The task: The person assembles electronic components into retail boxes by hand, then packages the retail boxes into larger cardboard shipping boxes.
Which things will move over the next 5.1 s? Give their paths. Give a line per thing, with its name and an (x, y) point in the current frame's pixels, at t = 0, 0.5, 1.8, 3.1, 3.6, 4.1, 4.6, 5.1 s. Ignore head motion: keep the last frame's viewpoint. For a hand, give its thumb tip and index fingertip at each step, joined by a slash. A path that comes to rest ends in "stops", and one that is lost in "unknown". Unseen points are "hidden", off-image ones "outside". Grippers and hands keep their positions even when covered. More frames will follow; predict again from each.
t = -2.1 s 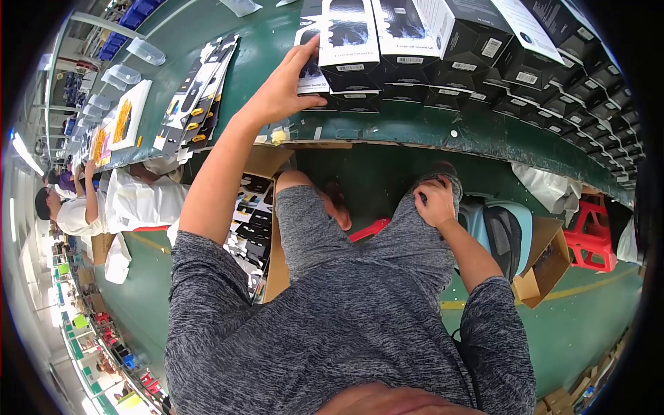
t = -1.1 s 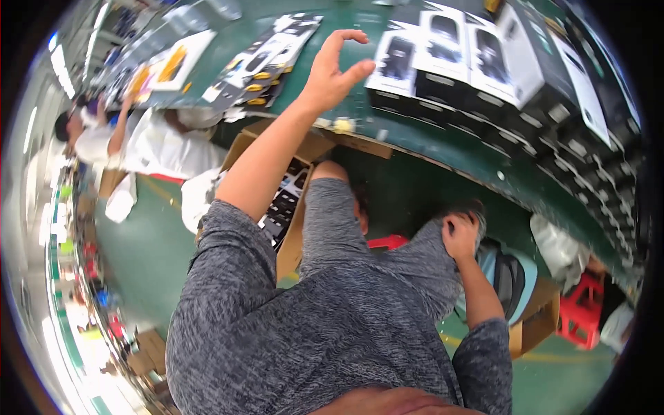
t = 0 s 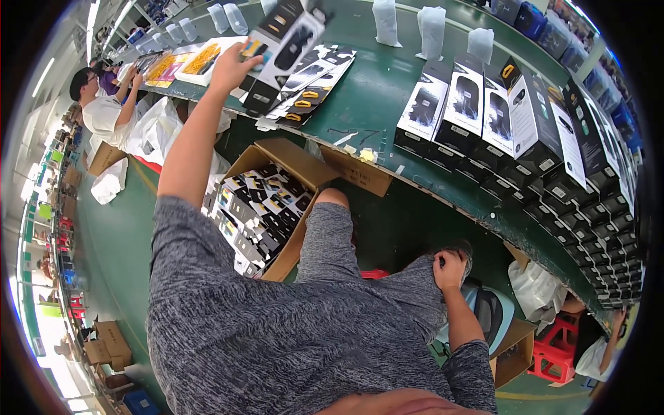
black and white speaker retail box: (278, 52) (411, 204) (434, 237) (439, 276) (416, 293) (403, 266) stops
left hand: (264, 62)/(247, 53) (374, 253)/(383, 232) (412, 268)/(411, 210) (410, 314)/(402, 291) (369, 335)/(423, 222) (397, 298)/(441, 228) (395, 302)/(446, 231) (389, 305)/(446, 224)
right hand: (437, 259)/(438, 259) (415, 238)/(425, 207) (399, 274)/(473, 221) (417, 327)/(436, 286) (416, 308)/(463, 244) (415, 277)/(421, 224) unknown

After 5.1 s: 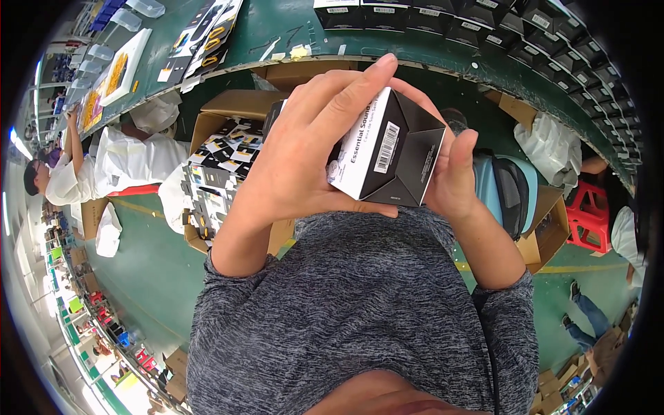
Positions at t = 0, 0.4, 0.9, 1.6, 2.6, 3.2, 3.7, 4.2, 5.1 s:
black and white speaker retail box: (368, 145) (317, 33) outside outside hidden hidden hidden outside outside
left hand: (384, 208)/(402, 68) (314, 78)/(350, 4) outside (330, 1)/outside unknown
right hand: (454, 139)/(379, 87) (410, 138)/(410, 95) (440, 139)/(440, 135) stops

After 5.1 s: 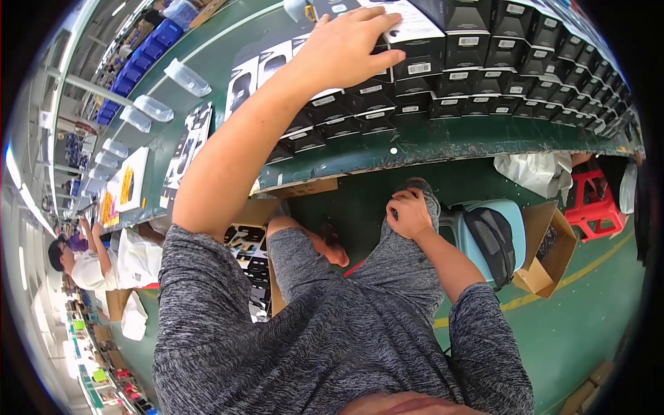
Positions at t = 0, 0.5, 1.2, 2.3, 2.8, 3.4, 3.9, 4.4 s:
black and white speaker retail box: (185, 154) (185, 154) (185, 154) (148, 151) (259, 228) (281, 241) (286, 226) (311, 241)
left hand: (405, 61)/(396, 15) (480, 301)/(513, 272) outside (137, 168)/(129, 169) (277, 286)/(267, 262) (270, 318)/(290, 194) (298, 273)/(268, 203) (290, 276)/(258, 193)
right hand: (392, 213)/(393, 212) (405, 209)/(405, 209) (403, 216)/(404, 214) (404, 209)/(405, 207) (306, 252)/(294, 221) (322, 250)/(310, 212) (321, 250)/(309, 203) (335, 282)/(328, 188)

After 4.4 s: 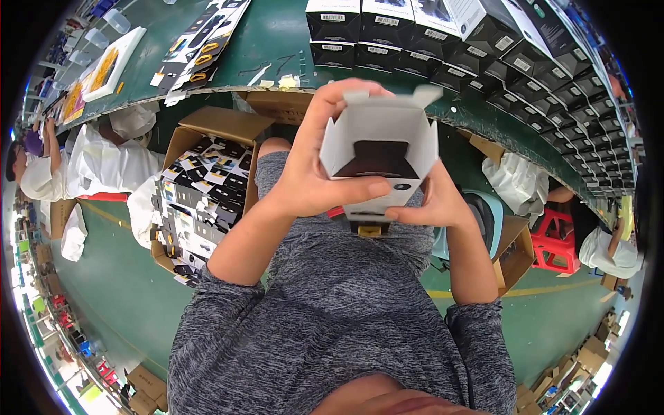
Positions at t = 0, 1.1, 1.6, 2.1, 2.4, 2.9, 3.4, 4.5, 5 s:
black and white speaker retail box: (379, 161) (405, 189) (374, 194) (336, 190) (334, 189) (333, 205) (322, 228) (304, 27) outside
left hand: (385, 191)/(363, 77) (402, 246)/(399, 217) (372, 263)/(395, 130) (372, 249)/(391, 155) (372, 243)/(395, 156) (364, 263)/(383, 163) (353, 275)/(374, 190) (301, 35)/outside outside
right hand: (387, 216)/(406, 113) (405, 254)/(423, 190) (403, 214)/(426, 120) (367, 197)/(360, 150) (364, 195)/(362, 152) (370, 201)/(365, 160) (353, 229)/(354, 179) (364, 197)/(365, 144) (404, 173)/(404, 170)

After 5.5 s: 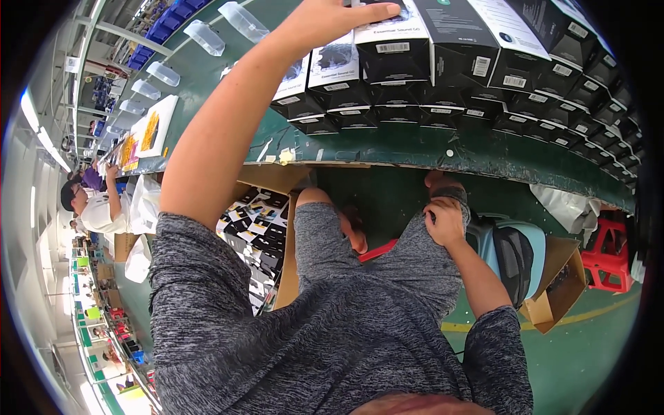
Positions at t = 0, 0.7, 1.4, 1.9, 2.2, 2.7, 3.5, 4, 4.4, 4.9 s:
black and white speaker retail box: (392, 39) (379, 22) stops
black and white speaker retail box: (198, 154) (198, 154) (220, 115) (213, 115) (161, 121) (367, 176) (327, 213) (330, 195) (353, 221) (352, 240)
left hand: (397, 10)/outside (218, 38)/(219, 24) (215, 121)/(195, 122) (213, 127)/(198, 137) (167, 120)/(160, 124) (318, 249)/(301, 224) (282, 308)/(338, 178) (327, 241)/(295, 172) (308, 279)/(276, 160) (331, 302)/(286, 261)
right hand: (429, 215)/(428, 212) (438, 216)/(437, 214) (436, 211)/(435, 209) (434, 216)/(434, 215) (432, 216)/(432, 214) (366, 211)/(373, 184) (333, 253)/(321, 201) (345, 252)/(395, 181) (351, 276)/(368, 169) (326, 298)/(312, 269)

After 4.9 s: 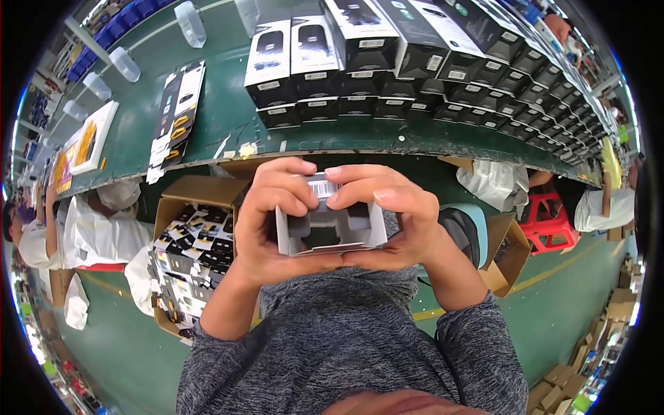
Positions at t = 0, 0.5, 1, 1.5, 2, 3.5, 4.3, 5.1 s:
black and white speaker retail box: (330, 218) (337, 231) (326, 270) (292, 234) (288, 230) (293, 234) (221, 211) (321, 253)
left hand: (345, 263)/(304, 216) (350, 275)/(353, 262) (301, 346)/(318, 192) (336, 285)/(321, 200) (340, 276)/(327, 197) (315, 278)/(313, 211) (110, 242)/(139, 187) (227, 274)/(259, 192)
right hand: (338, 261)/(361, 192) (366, 296)/(339, 245) (339, 296)/(346, 238) (304, 243)/(295, 198) (308, 233)/(301, 191) (313, 224)/(300, 188) (327, 243)/(317, 235) (351, 284)/(334, 267)

